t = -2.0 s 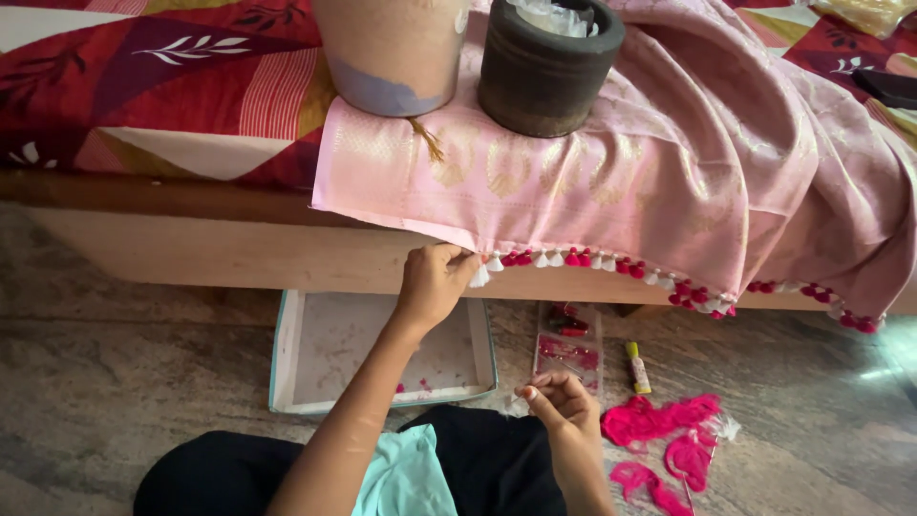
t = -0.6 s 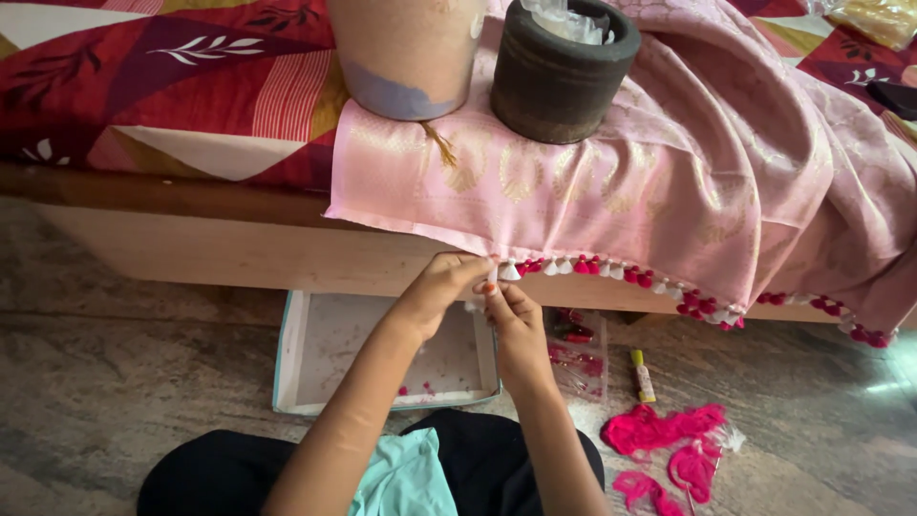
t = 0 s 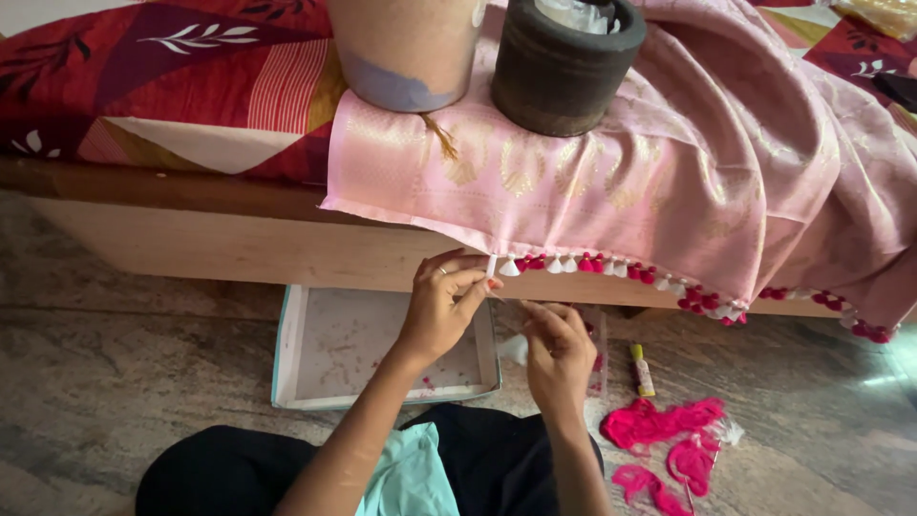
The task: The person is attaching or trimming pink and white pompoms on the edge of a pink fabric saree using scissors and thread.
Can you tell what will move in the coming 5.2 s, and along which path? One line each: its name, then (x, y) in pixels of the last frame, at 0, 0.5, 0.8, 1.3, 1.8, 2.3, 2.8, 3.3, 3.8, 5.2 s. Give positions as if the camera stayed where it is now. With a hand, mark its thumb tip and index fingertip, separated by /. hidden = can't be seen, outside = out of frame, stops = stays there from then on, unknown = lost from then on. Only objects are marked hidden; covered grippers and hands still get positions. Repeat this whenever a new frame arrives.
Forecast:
white thread bundle: (513, 348) hidden hidden hidden hidden hidden hidden hidden hidden (525, 409)
right hand: (526, 322)/(523, 307) (524, 283)/(515, 265) (523, 286)/(513, 265) (519, 288)/(509, 265) (509, 285)/(503, 274) (521, 285)/(515, 273) (524, 283)/(516, 271) (524, 285)/(518, 272) (505, 307)/(496, 295) (523, 402)/(516, 393)

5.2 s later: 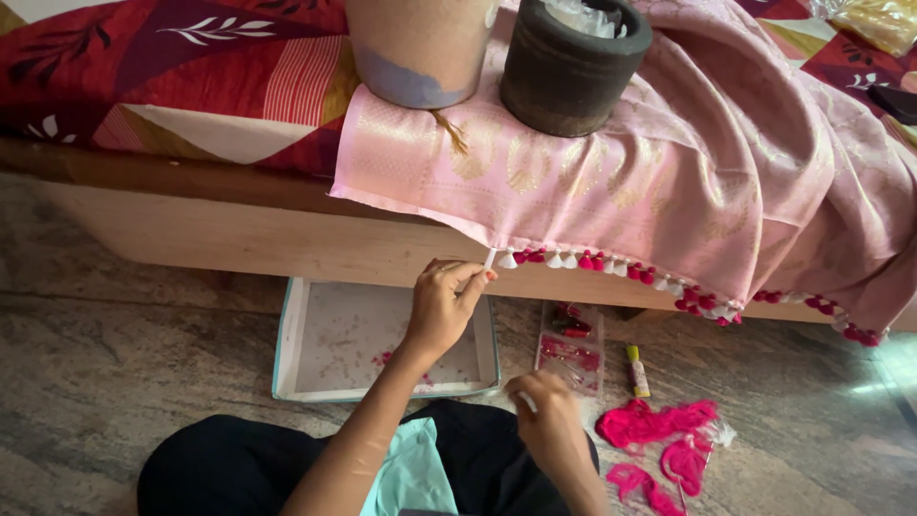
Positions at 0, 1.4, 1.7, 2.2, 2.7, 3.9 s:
white thread bundle: (527, 401) (555, 491) stops
right hand: (523, 396)/(517, 387) (514, 292)/(512, 291) (507, 273)/(508, 266) (513, 315)/(512, 316) (503, 345)/(503, 342) (547, 318)/(545, 302)

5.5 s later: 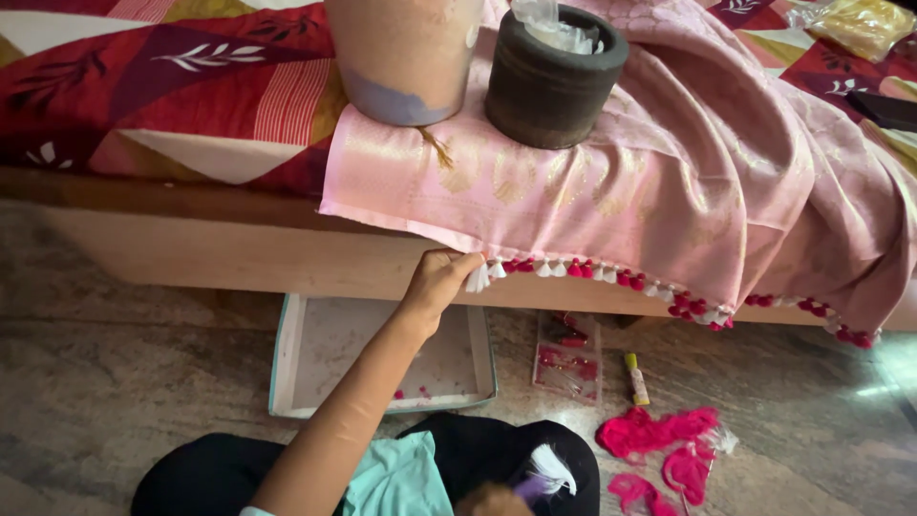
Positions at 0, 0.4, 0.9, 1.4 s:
purple comb: hidden (552, 335) (553, 313) (557, 324)

